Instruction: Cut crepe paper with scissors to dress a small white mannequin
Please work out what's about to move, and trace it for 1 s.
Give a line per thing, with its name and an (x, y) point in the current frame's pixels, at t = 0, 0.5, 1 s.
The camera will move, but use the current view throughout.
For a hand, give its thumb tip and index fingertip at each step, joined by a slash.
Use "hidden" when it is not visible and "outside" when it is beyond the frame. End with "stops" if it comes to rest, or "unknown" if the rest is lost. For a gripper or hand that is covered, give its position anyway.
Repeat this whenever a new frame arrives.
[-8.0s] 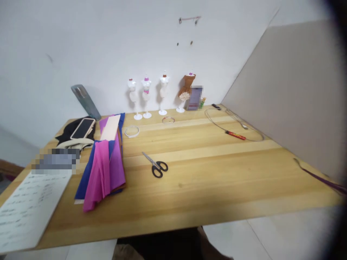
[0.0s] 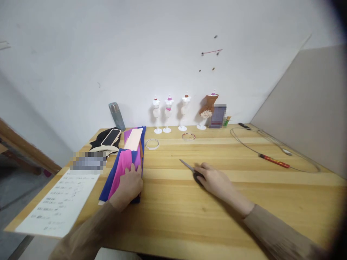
black-handled scissors: (194, 170) (213, 164) (212, 164)
left hand: (139, 178)/(140, 167) (173, 128)/(173, 124) (175, 120)/(172, 120)
right hand: (201, 176)/(195, 172) (218, 165)/(215, 165) (220, 165)/(216, 163)

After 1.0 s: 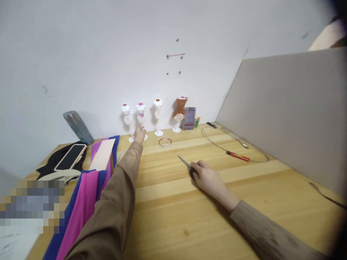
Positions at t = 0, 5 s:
small white mannequin with pink waistband: (142, 118) (157, 172)

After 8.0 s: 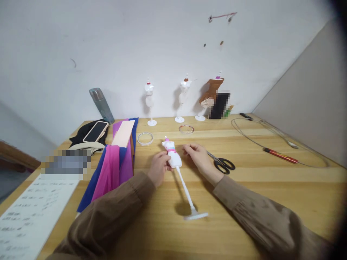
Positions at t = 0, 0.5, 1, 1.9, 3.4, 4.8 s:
small white mannequin with pink waistband: (175, 160) (151, 164) (161, 167) (163, 171) (163, 181) (163, 181)
white tape roll: (145, 138) (147, 138) (178, 153) (178, 160) (190, 183) (190, 183)
left hand: (172, 157)/(172, 156) (150, 159)/(150, 159) (163, 162)/(162, 162) (162, 164)/(161, 166) (155, 156)/(158, 155) (159, 164)/(159, 164)
right hand: (182, 145)/(183, 151) (152, 145)/(149, 146) (188, 159)/(182, 160) (186, 162)/(186, 165) unknown

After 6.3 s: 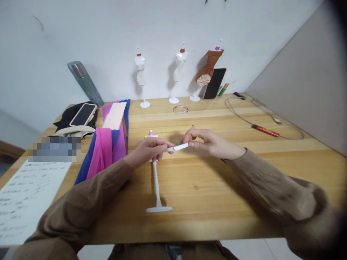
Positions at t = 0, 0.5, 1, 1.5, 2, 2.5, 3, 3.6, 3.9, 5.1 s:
black-handled scissors: (213, 140) (213, 140) (213, 140) (213, 140) (213, 140) (213, 140) (213, 140) (208, 136) (201, 137) (188, 132)
white tape roll: (178, 146) (171, 140) (172, 140) (172, 136) (169, 135) (162, 126) (154, 120) stops
left hand: (169, 148)/(174, 150) (170, 148)/(170, 149) (175, 149)/(169, 150) (170, 144)/(167, 149) (164, 139)/(160, 141) (153, 130)/(152, 131) (145, 125)/(142, 126) stops
right hand: (186, 144)/(185, 145) (177, 143)/(173, 142) (176, 143)/(174, 145) (176, 141)/(175, 144) (193, 121)/(197, 123) (199, 119)/(205, 122) (203, 134)/(206, 131) (212, 141)/(205, 137) (203, 145)/(199, 140) (196, 129)/(183, 130)

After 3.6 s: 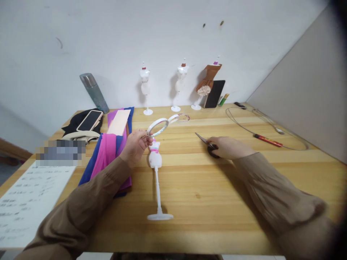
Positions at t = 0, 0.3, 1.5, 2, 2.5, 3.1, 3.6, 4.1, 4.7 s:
black-handled scissors: (208, 144) (200, 144) (188, 138) (187, 141) (188, 140) (186, 141) (185, 141) (187, 151) (185, 161)
white tape roll: (158, 127) (158, 127) (156, 127) (158, 129) (160, 128) (165, 133) (163, 132) (156, 126) (160, 129)
short strip of white tape: hidden hidden hidden hidden hidden hidden (167, 135) (177, 139) (177, 139)
left hand: (149, 133)/(149, 134) (149, 134)/(149, 134) (149, 133)/(148, 134) (151, 133)/(147, 136) (153, 135)/(149, 138) (157, 140)/(154, 144) (156, 139)/(153, 143) (150, 132)/(147, 135) (154, 133)/(150, 137)
right hand: (214, 149)/(207, 145) (205, 153)/(201, 148) (196, 137)/(184, 137) (189, 144)/(181, 143) (187, 145)/(179, 144) (186, 146)/(178, 147) (184, 146)/(179, 146) (196, 158)/(187, 153) (187, 154)/(181, 155)

